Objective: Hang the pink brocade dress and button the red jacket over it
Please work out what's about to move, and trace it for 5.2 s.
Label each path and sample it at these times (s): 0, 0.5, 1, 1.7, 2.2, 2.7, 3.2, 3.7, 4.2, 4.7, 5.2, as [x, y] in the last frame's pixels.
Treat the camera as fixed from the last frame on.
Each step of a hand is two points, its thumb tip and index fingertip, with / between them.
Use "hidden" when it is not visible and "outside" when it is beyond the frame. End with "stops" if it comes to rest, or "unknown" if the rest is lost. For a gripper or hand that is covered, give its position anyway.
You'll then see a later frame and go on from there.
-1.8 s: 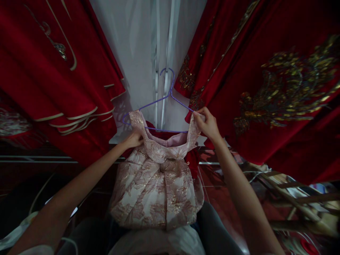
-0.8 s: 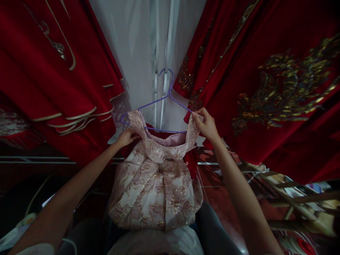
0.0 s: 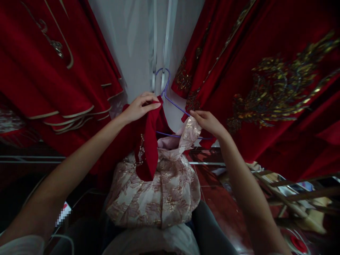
pink brocade dress: [158, 183] [155, 193] stops
small red jacket with flower clasps: [142, 136] [136, 136] [136, 138] [146, 132] [153, 129] [157, 135] [155, 134] [158, 136] stops
left hand: [161, 103]/[158, 105] [152, 112]/[151, 111] [153, 112]/[151, 112] [153, 110]/[151, 110] [154, 113]/[152, 113] [154, 127]/[153, 125] [154, 116]/[155, 118] [157, 131]/[154, 125] [159, 132]/[160, 129] [159, 132]/[160, 130] [163, 133]/[161, 133]
right hand: [189, 113]/[194, 122] [168, 120]/[170, 118] [167, 120]/[171, 118] [206, 114]/[206, 110] [179, 121]/[188, 126] [156, 121]/[158, 119] [162, 123]/[167, 119] [161, 132]/[162, 126] [162, 127]/[159, 124] [162, 130]/[162, 126] [163, 126]/[163, 123]

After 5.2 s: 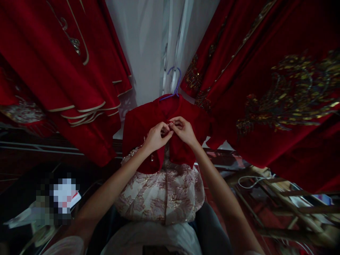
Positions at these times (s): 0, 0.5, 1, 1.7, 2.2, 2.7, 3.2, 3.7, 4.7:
left hand: [171, 132]/[169, 131] [164, 134]/[164, 128] [165, 134]/[166, 128] [168, 130]/[169, 129] [168, 127]/[169, 126] [168, 137]/[171, 135] [149, 138]/[145, 137] [147, 137]/[146, 137] [149, 140]/[147, 137]
right hand: [172, 124]/[171, 122] [173, 128]/[171, 125] [171, 127]/[169, 125] [170, 128]/[170, 123] [170, 131]/[178, 123] [182, 144]/[186, 139] [164, 148]/[167, 145] [156, 143]/[157, 144] [151, 137]/[153, 139]

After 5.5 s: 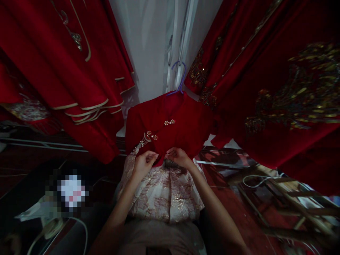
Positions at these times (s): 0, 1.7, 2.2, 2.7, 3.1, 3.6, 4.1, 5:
left hand: [157, 156]/[158, 156] [98, 160]/[85, 164] [128, 141]/[127, 135] [160, 158]/[161, 155] [159, 155]/[159, 155] [158, 157]/[160, 155] [158, 155]/[161, 154] [155, 141]/[155, 138]
right hand: [165, 156]/[166, 153] [166, 154]/[164, 150] [171, 150]/[169, 147] [172, 150]/[170, 148] [171, 152]/[169, 149] [169, 155]/[167, 153] stops

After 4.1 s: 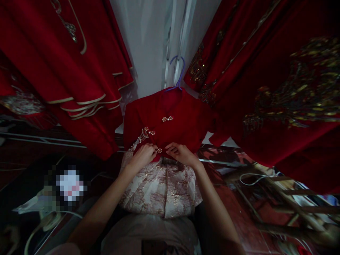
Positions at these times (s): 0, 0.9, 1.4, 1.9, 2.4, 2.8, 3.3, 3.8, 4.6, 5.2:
pink brocade dress: [161, 186] [161, 186] [161, 186] [161, 186] [161, 186] [161, 186] [161, 186] [161, 186] [159, 173] [161, 177]
small red jacket with flower clasps: [167, 127] [167, 127] [167, 127] [168, 128] [169, 128] [167, 128] [168, 111] [167, 106] [199, 162] [199, 162]
left hand: [155, 152]/[158, 151] [152, 138]/[153, 135] [150, 132]/[151, 131] [168, 122]/[170, 117] [171, 120]/[171, 117] [169, 119]/[171, 117] unknown
right hand: [167, 152]/[165, 149] [168, 151]/[166, 149] [168, 152]/[166, 149] [168, 152]/[166, 149] [169, 152]/[167, 149] [176, 129]/[175, 129] [179, 112]/[195, 108] [197, 103]/[205, 106] [216, 114]/[211, 116] [210, 133]/[207, 135]

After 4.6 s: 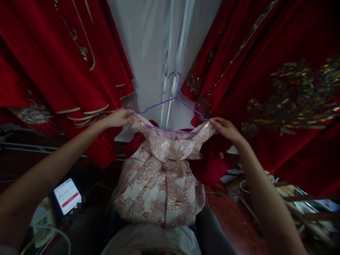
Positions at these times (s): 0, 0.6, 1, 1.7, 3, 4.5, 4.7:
small red jacket with flower clasps: [207, 163] [207, 163] [207, 163] [207, 163] [207, 163] [192, 162] [193, 163]
left hand: [136, 119]/[137, 118] [151, 136]/[153, 138] [170, 136]/[169, 139] [172, 138]/[173, 140] [130, 114]/[133, 114] [148, 135]/[147, 132] [148, 137]/[148, 135]
right hand: [211, 122]/[208, 124] [207, 139]/[205, 142] [225, 135]/[221, 137] [217, 121]/[214, 122] [205, 114]/[205, 119] stops

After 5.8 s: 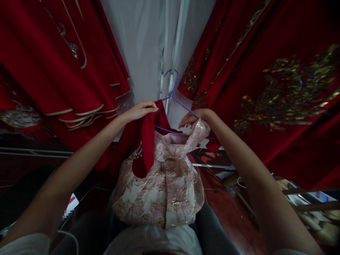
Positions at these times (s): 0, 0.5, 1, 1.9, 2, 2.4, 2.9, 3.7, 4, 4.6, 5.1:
small red jacket with flower clasps: [141, 136] [143, 134] [148, 130] [162, 136] [163, 136] stops
left hand: [157, 109]/[156, 112] [155, 112]/[154, 113] [156, 114]/[154, 115] [163, 133]/[162, 133] [165, 134]/[165, 135] [163, 129]/[164, 129] [163, 141]/[161, 134] [164, 141]/[163, 132] [164, 139]/[163, 132] [165, 136]/[165, 135] [164, 136]/[163, 136]
right hand: [180, 114]/[185, 116] [177, 119]/[179, 114] [219, 117]/[217, 113] [168, 132]/[170, 128] [170, 134]/[172, 130] [172, 136]/[173, 132] [172, 136]/[172, 134] [169, 134]/[169, 131] stops

